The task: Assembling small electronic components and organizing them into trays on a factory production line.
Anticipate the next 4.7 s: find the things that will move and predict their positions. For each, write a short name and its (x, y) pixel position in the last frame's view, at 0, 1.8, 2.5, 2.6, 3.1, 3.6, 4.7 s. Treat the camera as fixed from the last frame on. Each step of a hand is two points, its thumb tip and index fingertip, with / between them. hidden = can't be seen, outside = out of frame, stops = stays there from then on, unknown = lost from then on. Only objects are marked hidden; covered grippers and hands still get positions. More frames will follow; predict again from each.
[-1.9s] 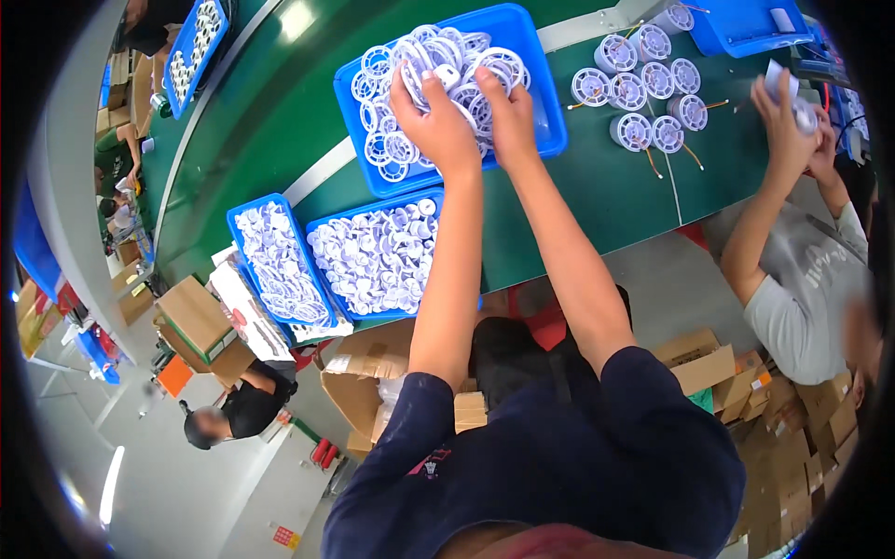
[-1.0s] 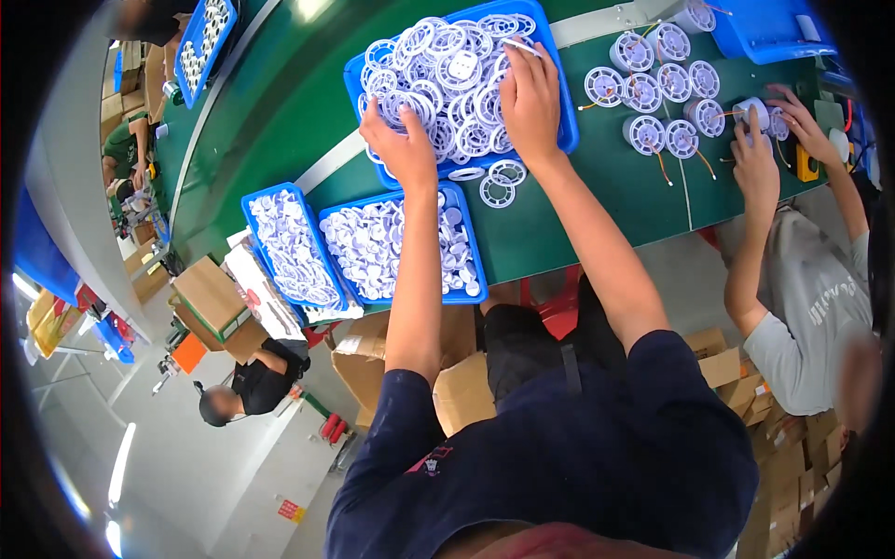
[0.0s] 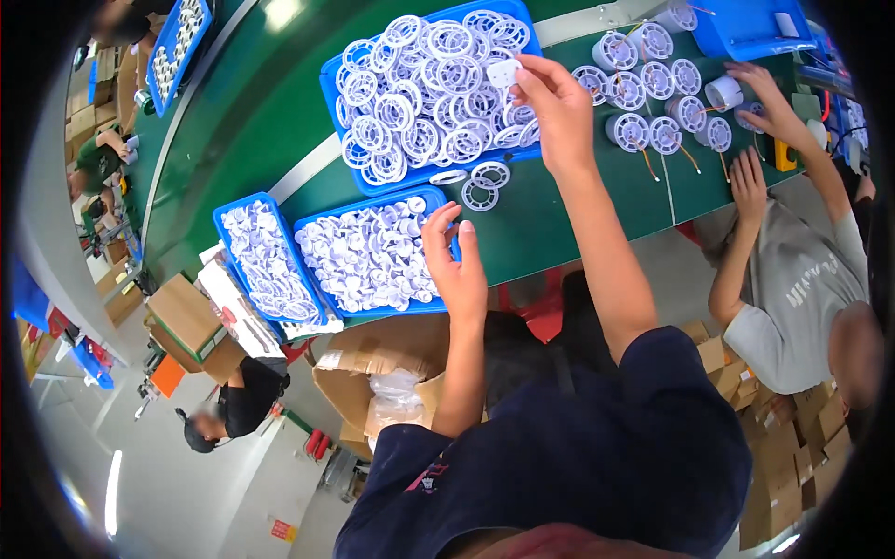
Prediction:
pair of white plastic rings: (485, 184) (510, 166) (493, 128) (487, 106) hidden hidden hidden
white plastic ring: (447, 177) (447, 177) (430, 181) (397, 166) hidden hidden hidden
left hand: (464, 224)/(458, 209) (386, 308)/(374, 296) (424, 191)/(415, 190) (394, 179)/(382, 182) (470, 255)/(466, 246) (535, 327)/(530, 321) (598, 203)/(598, 189)
right hand: (518, 76)/(513, 60) (512, 173)/(532, 147) (496, 130)/(493, 114) (480, 118)/(488, 92) (487, 157)/(503, 114) (586, 198)/(603, 171) (576, 239)/(594, 203)

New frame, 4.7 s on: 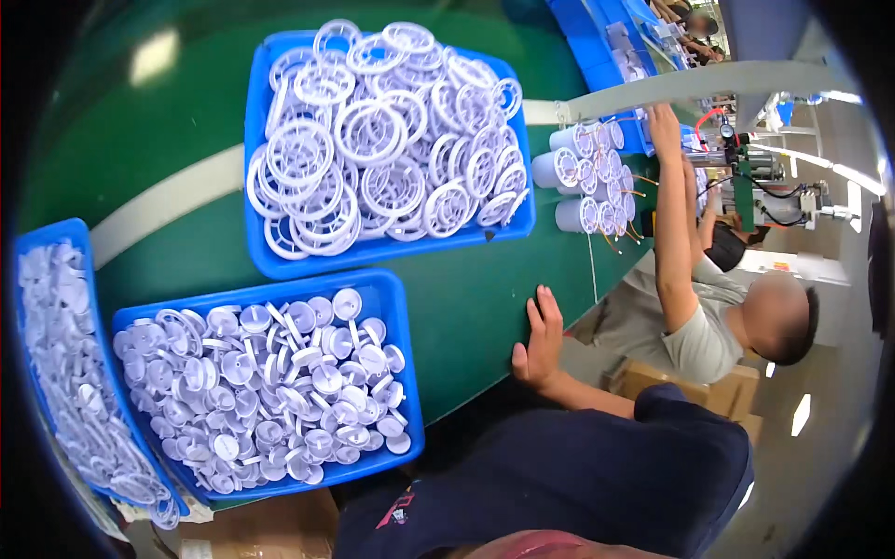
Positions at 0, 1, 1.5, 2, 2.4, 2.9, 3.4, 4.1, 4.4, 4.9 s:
red plastic stool: hidden (374, 332) (380, 349) (390, 374) (403, 402) stops
white cylindrical housing with wire: (578, 215) (564, 202) (540, 225) (530, 243) (439, 353) (439, 372) (439, 359) (469, 339) (494, 344) (493, 342)
white round cap with stem: hidden hidden hidden hidden hidden hidden hidden (415, 369) (494, 312) (509, 316)
left hand: (470, 316)/(465, 301) (391, 330)/(375, 336) (383, 323)/(368, 324) (413, 346)/(400, 335) (344, 439)/(358, 426) (466, 413)/(440, 405) (463, 349)/(406, 346) (481, 344)/(467, 324) (491, 341)/(490, 322) (495, 342)/(481, 316)
right hand: (515, 343)/(531, 299) (551, 210)/(564, 192) (542, 244)/(550, 227) (531, 257)/(536, 242) (446, 365)/(449, 346) (353, 307)/(338, 293) (346, 301)/(336, 294) (443, 367)/(435, 354) (505, 323)/(503, 307) (506, 329)/(508, 316)

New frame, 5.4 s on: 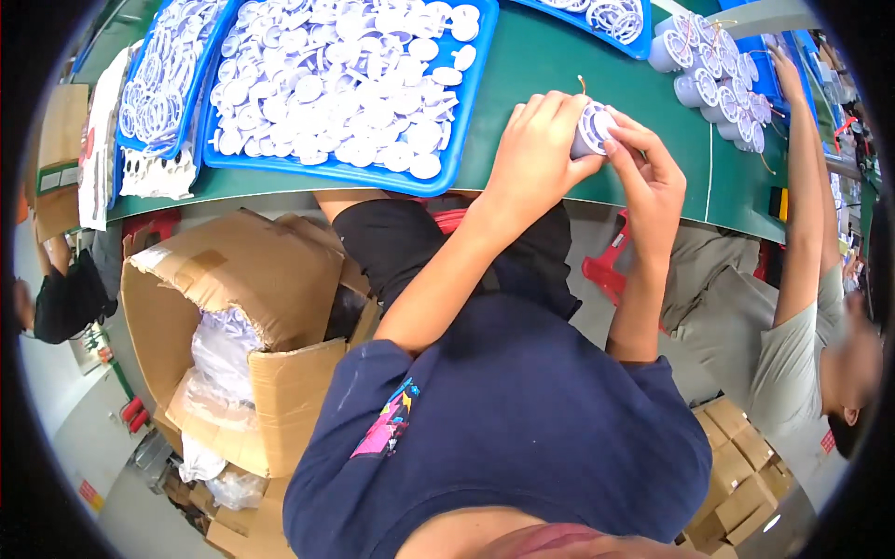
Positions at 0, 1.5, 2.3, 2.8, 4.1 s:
white cylindrical housing with wire: (592, 130) (576, 134) (588, 141) (587, 139) (690, 170)
white cylindrical housing with wire: (696, 88) (696, 88) (696, 88) (696, 88) (600, 122)
white round cap with stem: (604, 126) (584, 131) (595, 137) (594, 136) (701, 171)
white slotted ring cover: hidden (623, 108) (599, 139) (594, 137) (701, 171)
left hand: (597, 157)/(587, 104) (582, 163)/(568, 105) (584, 158)/(571, 113) (585, 161)/(571, 113) (596, 148)/(581, 74)
right hand: (608, 144)/(608, 126) (618, 131)/(628, 117) (576, 156)/(612, 118) (573, 155)/(607, 116) (593, 127)/(613, 120)

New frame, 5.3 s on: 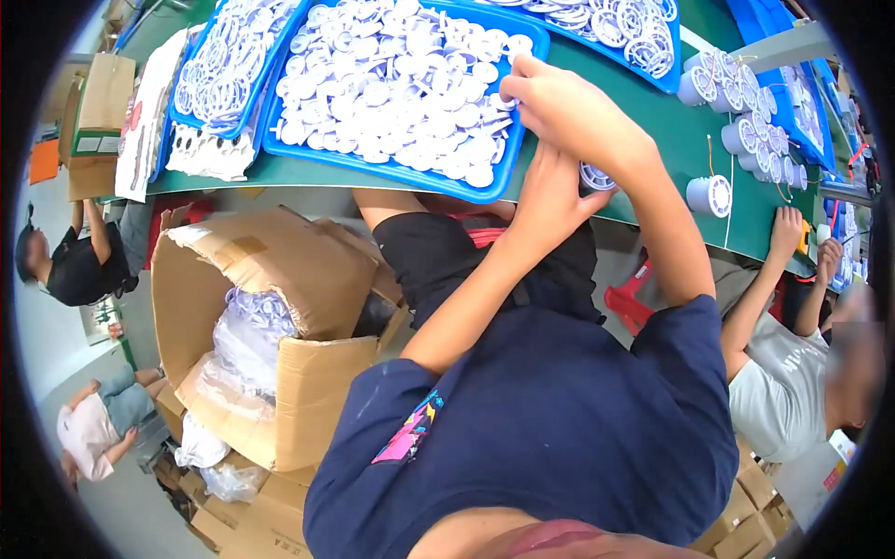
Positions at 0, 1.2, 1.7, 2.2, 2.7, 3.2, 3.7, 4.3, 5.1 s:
white round cap with stem: (509, 95) (607, 164) (600, 160) (589, 168) (588, 169) (586, 171) (593, 168) stops
white slotted ring cover: hidden hidden hidden hidden (602, 24) (604, 107) (638, 133) (598, 166) (597, 168)
left hand: (606, 190)/(585, 124) (596, 192)/(589, 140) (596, 189)/(584, 137) (594, 194)/(576, 145) unknown
right hand: (525, 104)/(514, 92) (609, 181)/(616, 159) (606, 156)/(608, 142) (591, 36)/(603, 32) (592, 32)/(605, 35) (603, 139)/(611, 122) (624, 160)/(639, 148) (579, 191)/(608, 149) (610, 124)/(617, 103)

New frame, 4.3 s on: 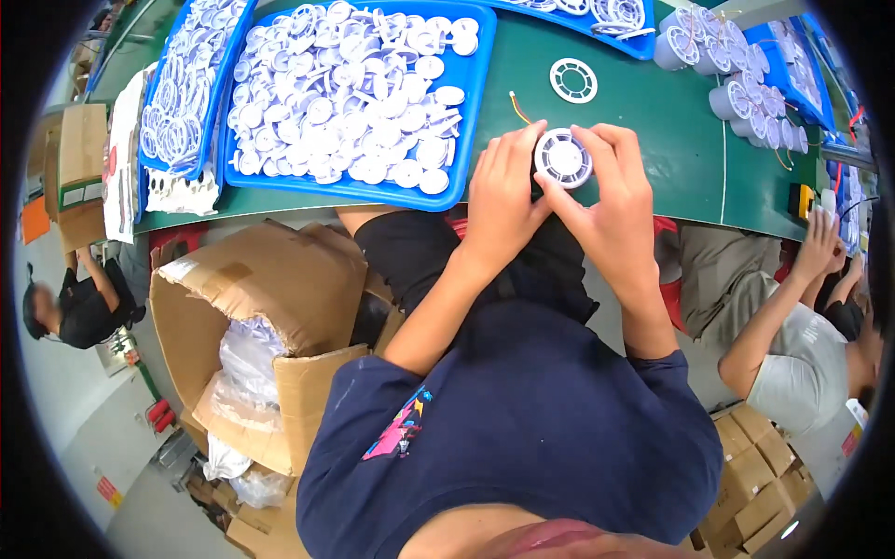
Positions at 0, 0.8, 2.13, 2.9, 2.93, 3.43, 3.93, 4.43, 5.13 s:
white cylindrical housing with wire: (561, 159) (563, 159) (705, 154) stops
white cylindrical housing with wire: (677, 48) (677, 48) (677, 48) (670, 36) (658, 41) (547, 139) (553, 149) (561, 162) (552, 147)
white round cap with stem: (564, 157) (564, 158) (716, 155) stops
white round cap with stem: hidden hidden hidden hidden hidden hidden hidden (451, 86) (566, 136)
white slotted ring cover: (564, 158) (564, 158) (716, 155) stops
white slotted ring cover: (572, 80) (574, 81) (598, 111) stops
left hand: (553, 184)/(541, 124) (580, 180)/(551, 129) (563, 188)/(560, 158) (559, 191)/(546, 145) (558, 188)/(533, 131) (554, 160)/(517, 88) (570, 175)/(551, 108) (569, 190)/(550, 115) (563, 172)/(547, 120)
right hand: (550, 183)/(577, 134) (583, 103)/(589, 79) (627, 91)/(631, 80) (663, 62)/(674, 49) (653, 72)/(663, 55) (542, 154)/(542, 129) (565, 77)/(564, 73) (461, 99)/(456, 87) (572, 152)/(576, 137)

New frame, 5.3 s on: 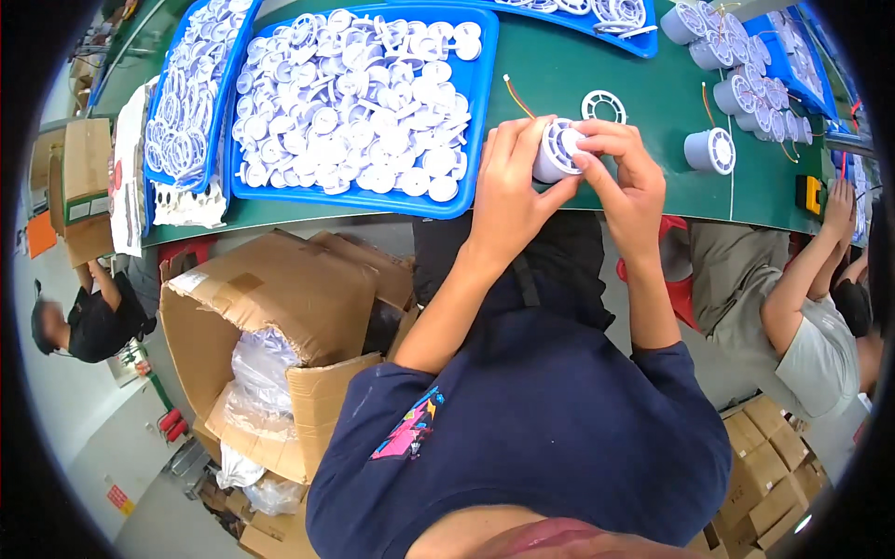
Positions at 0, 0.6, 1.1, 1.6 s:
white slotted ring cover: (603, 110) (604, 114) (559, 144) (566, 145)
right hand: (574, 160)/(579, 145) (596, 135)/(612, 104) (543, 175)/(564, 117) (546, 168)/(574, 118)

